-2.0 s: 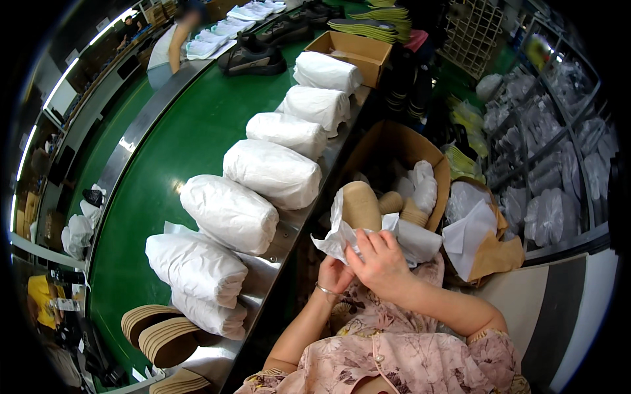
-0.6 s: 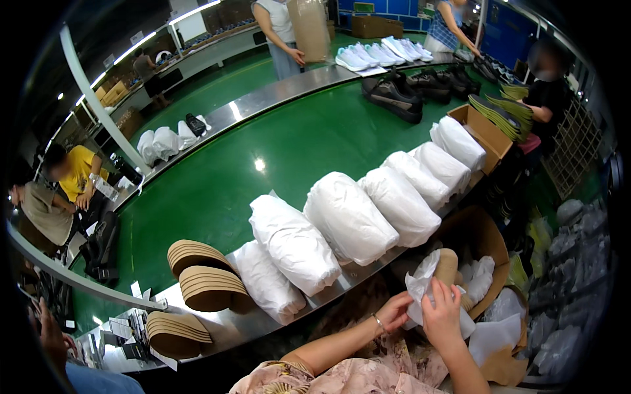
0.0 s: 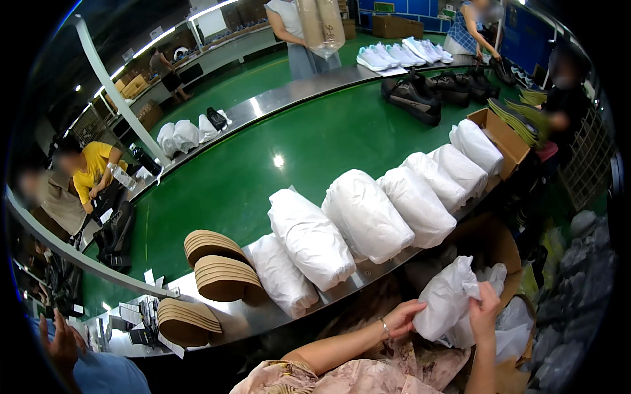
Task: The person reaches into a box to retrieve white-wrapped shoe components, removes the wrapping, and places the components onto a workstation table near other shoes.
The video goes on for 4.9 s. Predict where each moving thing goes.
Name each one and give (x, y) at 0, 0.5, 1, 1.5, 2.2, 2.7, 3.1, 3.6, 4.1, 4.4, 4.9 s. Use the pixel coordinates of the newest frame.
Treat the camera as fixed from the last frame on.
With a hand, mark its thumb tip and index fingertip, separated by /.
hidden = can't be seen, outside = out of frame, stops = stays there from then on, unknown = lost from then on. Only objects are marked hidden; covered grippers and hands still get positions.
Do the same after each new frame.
white tissue wrapping: (447, 298) (453, 292) (466, 292) (463, 313) (468, 314) (476, 266) (475, 293) (471, 309) (463, 328) stops
loosely wrapped white bundle: hidden hidden hidden hidden hidden hidden (438, 308) (433, 307) (444, 303) (456, 297) (457, 303)
left hand: (423, 303)/(433, 303) (423, 305)/(433, 306) (437, 305)/(445, 310) (440, 337)/(440, 339) (460, 312)/(458, 319) (473, 272)/(472, 278) (444, 289)/(432, 274) (426, 317)/(421, 294) (437, 301)/(433, 281) (453, 293)/(445, 271) (433, 277)/(417, 265)
right hand: (473, 297)/(474, 287) (495, 288)/(505, 275) (481, 301)/(465, 292) (467, 303)/(472, 290) (502, 290)/(492, 285) (491, 288)/(490, 280) (477, 313)/(480, 308) (472, 328)/(474, 326) (446, 326)/(444, 327) (448, 322)/(447, 326) (454, 344)/(455, 346)

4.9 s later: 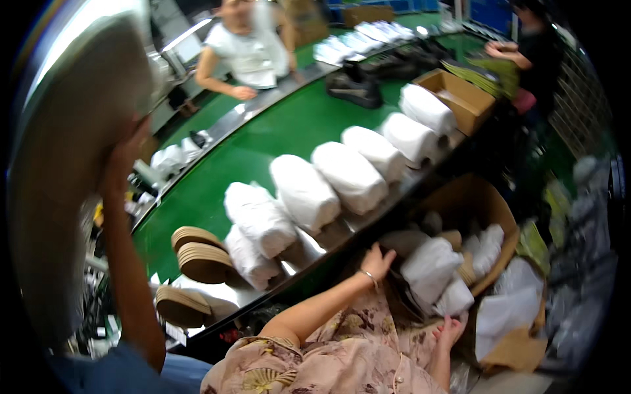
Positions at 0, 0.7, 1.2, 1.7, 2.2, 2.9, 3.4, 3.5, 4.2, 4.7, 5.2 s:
white tissue wrapping: (455, 298) (457, 283) (468, 280) hidden hidden hidden hidden hidden hidden hidden hidden
loosely wrapped white bundle: (430, 271) (437, 249) stops
white-wrapped shoe insert: (409, 138) (409, 138) (409, 138) (409, 138) (402, 123) (393, 100) (370, 77) (360, 81) (334, 93) hidden hidden
black sneaker: (353, 87) (353, 87) (353, 87) (353, 87) (353, 87) (353, 87) (353, 87) (327, 87) (326, 100) (330, 100) (331, 102)
left hand: (395, 248)/(380, 239) (431, 257)/(409, 247) (449, 229)/(436, 195) (445, 189)/(434, 159) (419, 124)/(388, 113) (390, 84)/(383, 96) (337, 76)/(333, 92) (331, 83)/(316, 87) (328, 85)/(326, 86) (327, 84)/(326, 86) (322, 86)/(316, 84)
right hand: (446, 316)/(450, 318) (460, 284)/(451, 289) (470, 283)/(474, 295) (407, 158)/(431, 150) (418, 156)/(437, 145) (417, 106)/(425, 99) (377, 83)/(388, 72) (372, 83)/(379, 70) (340, 103)/(332, 91) (334, 105)/(332, 98) (358, 62)/(355, 57)

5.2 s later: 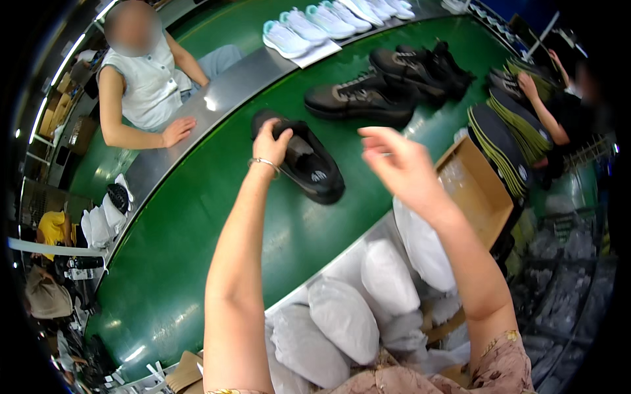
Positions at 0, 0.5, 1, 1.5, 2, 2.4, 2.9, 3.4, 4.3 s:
black sneaker: (300, 157) (285, 170) stops
white-wrapped shoe insert: (424, 242) (424, 242) (443, 234) (406, 203) (468, 163) (443, 165) (397, 152) (349, 139) hidden
black sneaker: (359, 100) (359, 100) (359, 100) (359, 100) (359, 100) (346, 121) (348, 134) (330, 133) (336, 144)
left hand: (287, 130)/(276, 121) (375, 224)/(360, 208) (414, 214)/(393, 202) (408, 169)/(403, 175) (404, 116)/(392, 100) (361, 146)/(360, 141) (351, 113)/(344, 109) (346, 116)/(336, 115) (332, 111)/(322, 110)
right hand: (369, 159)/(365, 138) (432, 297)/(455, 279) (442, 275)/(462, 256) (427, 244)/(430, 222) (472, 196)/(489, 185) (457, 196)/(480, 177) (420, 163)/(433, 143) (358, 156)/(365, 127) (370, 132)/(369, 124)

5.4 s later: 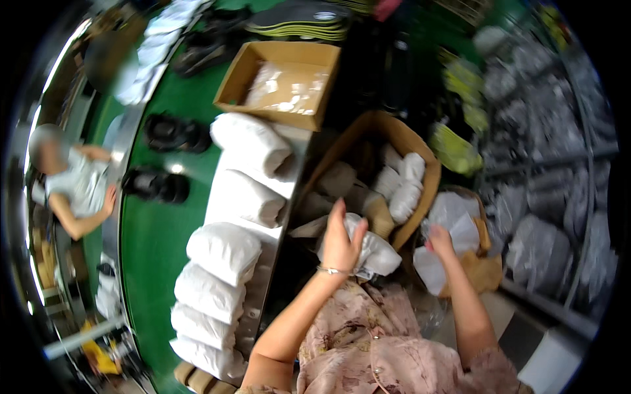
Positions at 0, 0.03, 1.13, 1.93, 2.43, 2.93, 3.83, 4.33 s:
white tissue wrapping: (382, 258) (382, 258) (382, 258) (382, 258) (382, 232) (386, 219) (411, 183) (411, 183)
loosely wrapped white bundle: (351, 236) (351, 236) (351, 236) (347, 240) (342, 227) (345, 217) (335, 245) (335, 245)
large open cardboard box: (367, 187) (367, 187) (367, 187) (367, 187) (367, 187) (367, 187) (382, 187) (385, 181)
left hand: (362, 224)/(341, 204) (364, 236)/(345, 221) (315, 229)/(290, 212) (343, 258)/(318, 246) (346, 241)/(322, 238) (351, 230)/(326, 227) (319, 260)/(313, 262) (328, 252)/(326, 248)
right hand: (430, 235)/(427, 227) (435, 244)/(433, 239) (291, 148)/(282, 129) (403, 257)/(414, 251) (376, 261)/(392, 247) (373, 260)/(390, 248) (405, 245)/(408, 247) (415, 229)/(415, 231)

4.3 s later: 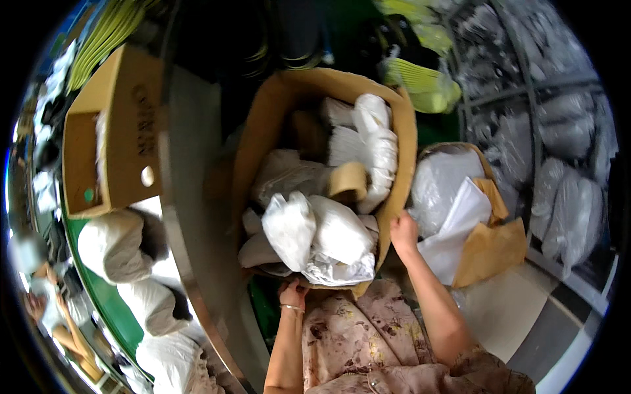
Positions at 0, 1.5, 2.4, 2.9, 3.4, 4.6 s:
large open cardboard box: (322, 182) (325, 175) (335, 196) (322, 190) stops
plastic bag of cardboard forms: hidden outside outside (428, 386) (434, 299) outside
left hand: (297, 279)/(294, 275) (320, 234)/(322, 224) (332, 282)/(327, 272) (403, 357)/(405, 334) (335, 319)/(328, 311) (312, 357)/(309, 352)
right hand: (394, 217)/(396, 218) outside outside outside (446, 316)/(444, 310) (296, 359)/(288, 338)

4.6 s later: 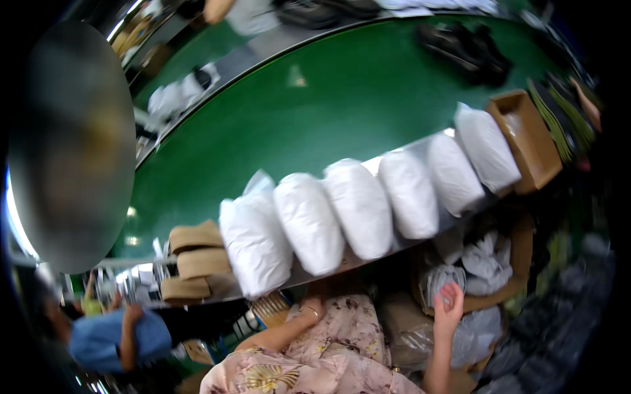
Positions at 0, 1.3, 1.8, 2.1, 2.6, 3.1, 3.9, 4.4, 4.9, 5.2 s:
stack of white-wrapped shoe inserts: (408, 194) (418, 242) (402, 272) (363, 235) (349, 224) (379, 220) (466, 274) (259, 357) (147, 165) (159, 129)
stack of white-wrapped shoe inserts: (359, 208) (359, 208) (359, 208) hidden hidden hidden (406, 237) (224, 303) (149, 189) (159, 165)
left hand: (322, 305)/(321, 300) (388, 264)/(400, 263) (393, 314)/(387, 282) (358, 278)/(357, 258) (353, 259)/(357, 248) (361, 240)/(371, 237) (414, 229)/(414, 220) (216, 264)/(251, 247) (151, 194)/(182, 192) (161, 168)/(183, 175)
right hand: (437, 296)/(452, 283) (423, 228)/(434, 214) (422, 272)/(430, 217) (370, 229)/(380, 196) (345, 222)/(381, 173) (384, 182)/(395, 175) (528, 295)/(522, 210) outside/(309, 347) (152, 241)/(204, 150) (161, 173)/(203, 118)

